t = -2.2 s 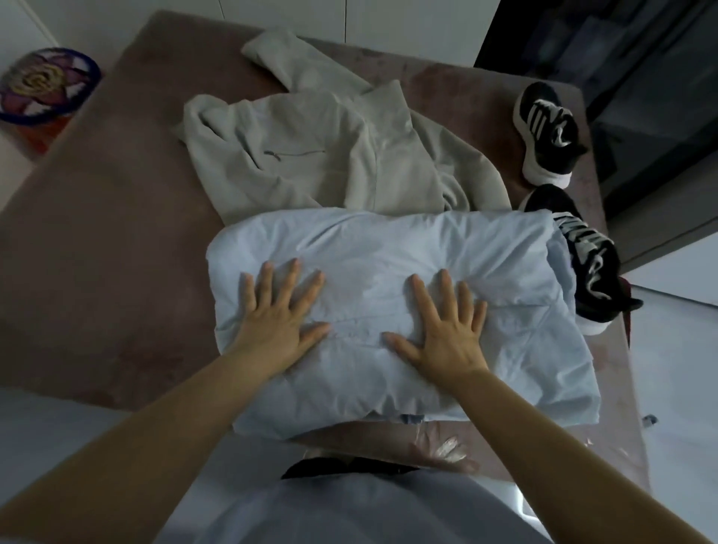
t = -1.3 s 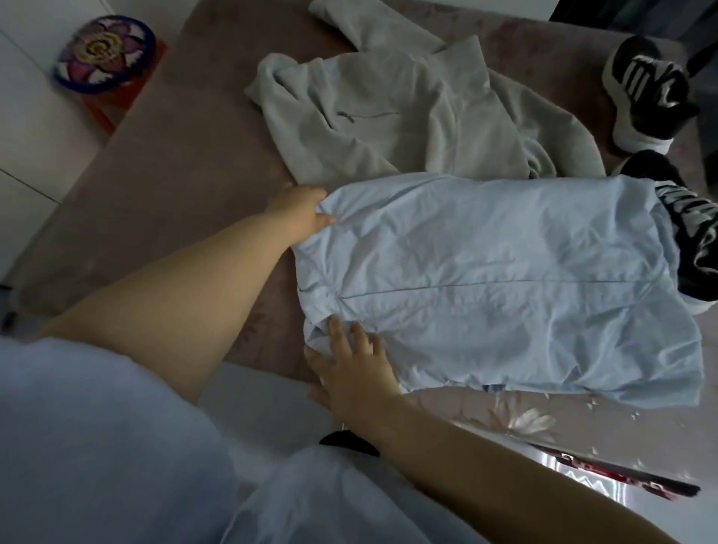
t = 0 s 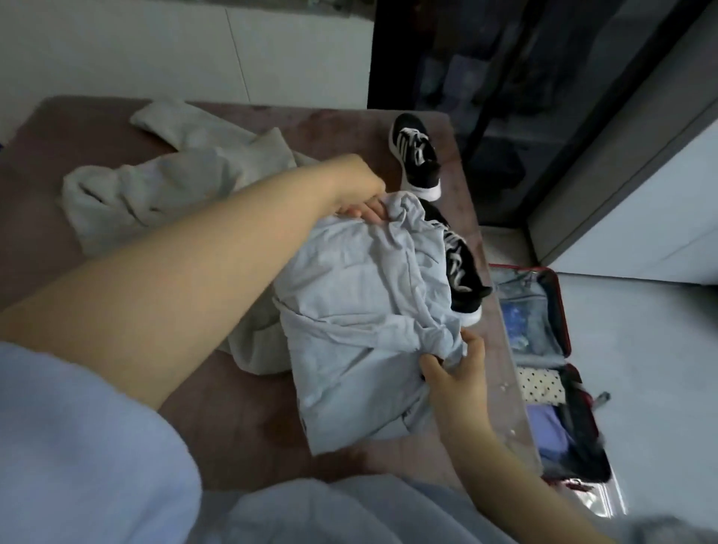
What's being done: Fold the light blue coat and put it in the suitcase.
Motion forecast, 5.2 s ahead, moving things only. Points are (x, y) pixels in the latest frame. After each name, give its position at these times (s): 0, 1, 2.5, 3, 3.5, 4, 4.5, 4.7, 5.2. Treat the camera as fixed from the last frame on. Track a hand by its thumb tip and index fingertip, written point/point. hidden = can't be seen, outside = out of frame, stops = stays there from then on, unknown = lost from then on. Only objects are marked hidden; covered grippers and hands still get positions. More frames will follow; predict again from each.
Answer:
light blue coat: (365, 320) (393, 319) (369, 298) (369, 296) (371, 304) (367, 298) (362, 308) (357, 318) (367, 365)
left hand: (383, 198)/(390, 212) (318, 261)/(311, 227) (229, 313)/(224, 292) (359, 319)/(356, 278) (368, 273)/(362, 233) (403, 322)/(407, 280) (361, 337)/(353, 309) (340, 327)/(335, 312) (356, 354)/(349, 311)
right hand: (423, 352)/(443, 329) (367, 330)/(366, 328) (303, 305)/(293, 248) (403, 403)/(396, 367) (384, 286)/(393, 236) (378, 252)/(380, 209) (395, 248)/(387, 225) (401, 264)/(376, 251) (395, 429)/(373, 418)

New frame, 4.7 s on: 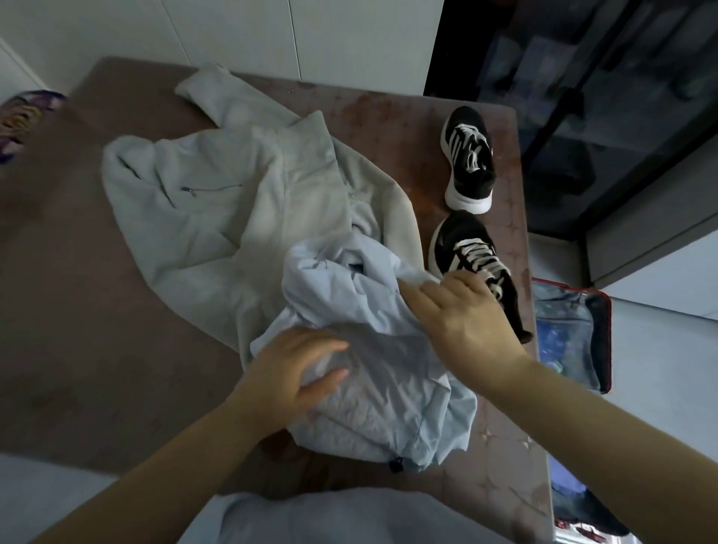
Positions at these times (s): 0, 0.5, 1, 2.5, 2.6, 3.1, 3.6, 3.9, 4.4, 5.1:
light blue coat: (370, 353) (376, 397) (365, 404) outside outside outside (615, 476) (564, 451) (571, 454) (646, 527)
left hand: (349, 364)/(349, 339) (363, 396)/(364, 338) (350, 400)/(348, 347) outside/(432, 505) outside/(458, 523) (684, 525)/(650, 503) (598, 454)/(582, 452) (551, 438)/(535, 433) (563, 461)/(554, 440) outside
right hand: (429, 302)/(404, 280) (395, 475)/(373, 456) (372, 432)/(404, 375) outside/(603, 488) outside/(611, 504) outside (652, 487)/(659, 454) (589, 459)/(600, 436) (593, 479)/(589, 452) outside/(703, 534)

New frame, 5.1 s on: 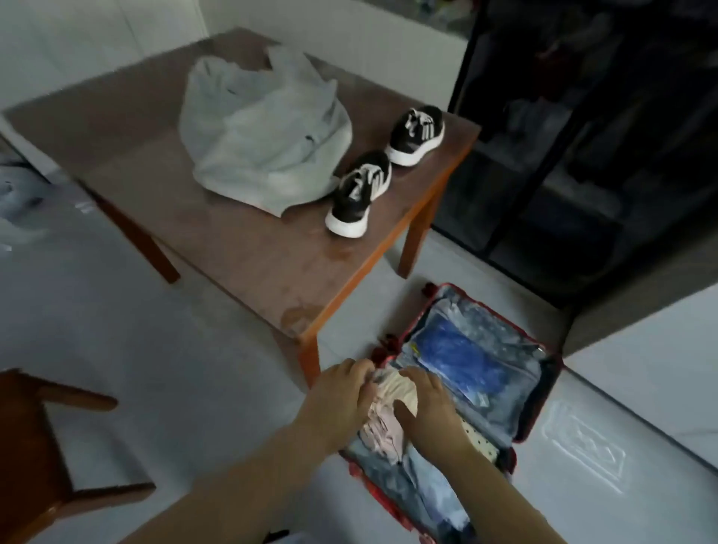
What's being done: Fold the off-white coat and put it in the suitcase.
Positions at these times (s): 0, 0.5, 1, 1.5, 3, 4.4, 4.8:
off-white coat: (267, 132) (267, 132) (267, 132) (265, 125) (310, 159) (293, 199) (278, 195)
left hand: (376, 378)/(373, 364) (141, 258)/(154, 254) (212, 175)/(221, 146) (231, 143)/(243, 129) outside (177, 0)/(184, 2) (172, 134)/(189, 120)
right hand: (397, 402)/(398, 369) (214, 303)/(230, 279) (257, 201)/(272, 185) (254, 123)/(260, 127) outside (354, 86)/(360, 86) (218, 171)/(236, 179)

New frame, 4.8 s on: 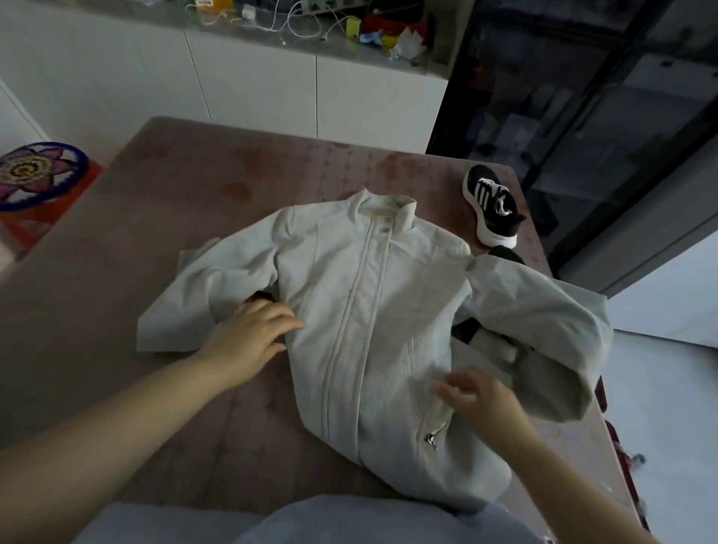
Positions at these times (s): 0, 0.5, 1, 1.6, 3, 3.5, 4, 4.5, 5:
off-white coat: (376, 331) (373, 334) (364, 345) (378, 326) (406, 334) (402, 363) (369, 376) (360, 360) (330, 358)
left hand: (285, 354)/(302, 324) (315, 353)/(304, 349) (319, 290)/(304, 276) (319, 236)/(299, 209) (381, 408)/(367, 388) (281, 433)/(267, 438) (203, 443)/(170, 412) (165, 316)/(146, 329) (74, 183)/(71, 175)
right hand: (431, 391)/(443, 383) (409, 411)/(411, 424) (412, 429)/(429, 375) (449, 355)/(447, 355) (476, 407)/(497, 369) (431, 436)/(436, 375) (455, 515)/(442, 433) (469, 463)/(460, 432) (298, 402)/(324, 345)

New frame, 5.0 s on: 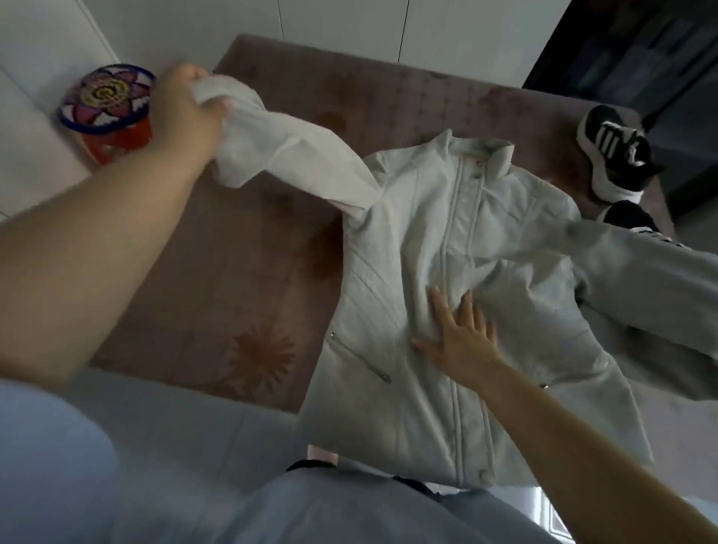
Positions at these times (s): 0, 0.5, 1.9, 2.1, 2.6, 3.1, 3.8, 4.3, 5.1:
off-white coat: (460, 297) (432, 261) (420, 260) (437, 263) (445, 278) (495, 282) (493, 285) (490, 284) (430, 275)
left hand: (222, 92)/(217, 83) (223, 152)/(229, 144) (138, 194)/(117, 194) (142, 254)/(116, 236) (424, 254)/(423, 203) (717, 296)/(682, 264) (620, 265)/(602, 236) (625, 353)/(575, 297) (369, 224)/(352, 215)
right hand: (410, 337)/(435, 286) (396, 266)/(419, 243) (350, 305)/(358, 269) (379, 305)/(383, 274) (694, 348)/outside (658, 316)/(652, 314) outside outside (551, 175)/(544, 163)

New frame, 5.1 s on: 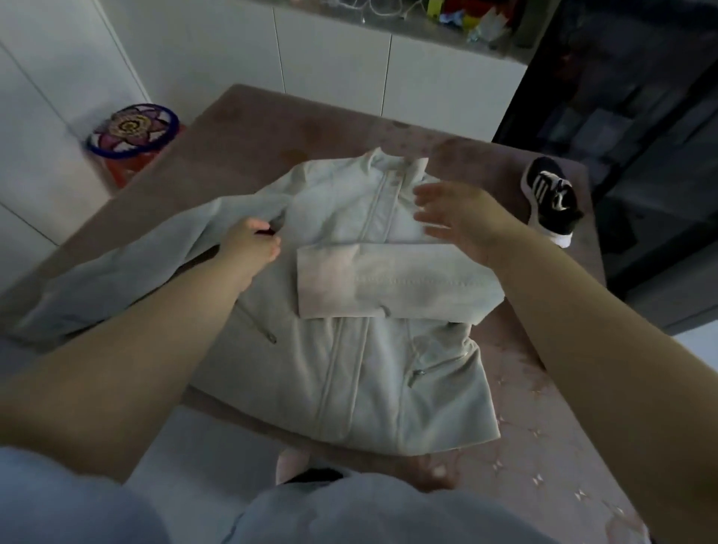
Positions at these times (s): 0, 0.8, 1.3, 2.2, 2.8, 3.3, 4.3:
off-white coat: (359, 297) (361, 291) (361, 290) (364, 284) (352, 267) (367, 273) (324, 263)
left hand: (280, 240)/(273, 233) (296, 200)/(290, 203) (293, 185)/(270, 166) (82, 286)/(56, 294) (29, 274)/(9, 269) (24, 285)/outside (90, 145)/(106, 157)
right hand: (425, 207)/(417, 196) (512, 264)/(509, 248) (450, 231)/(465, 207) (217, 285)/(228, 245) (201, 267)/(201, 229) (144, 302)/(148, 267) (95, 203)/(115, 166)

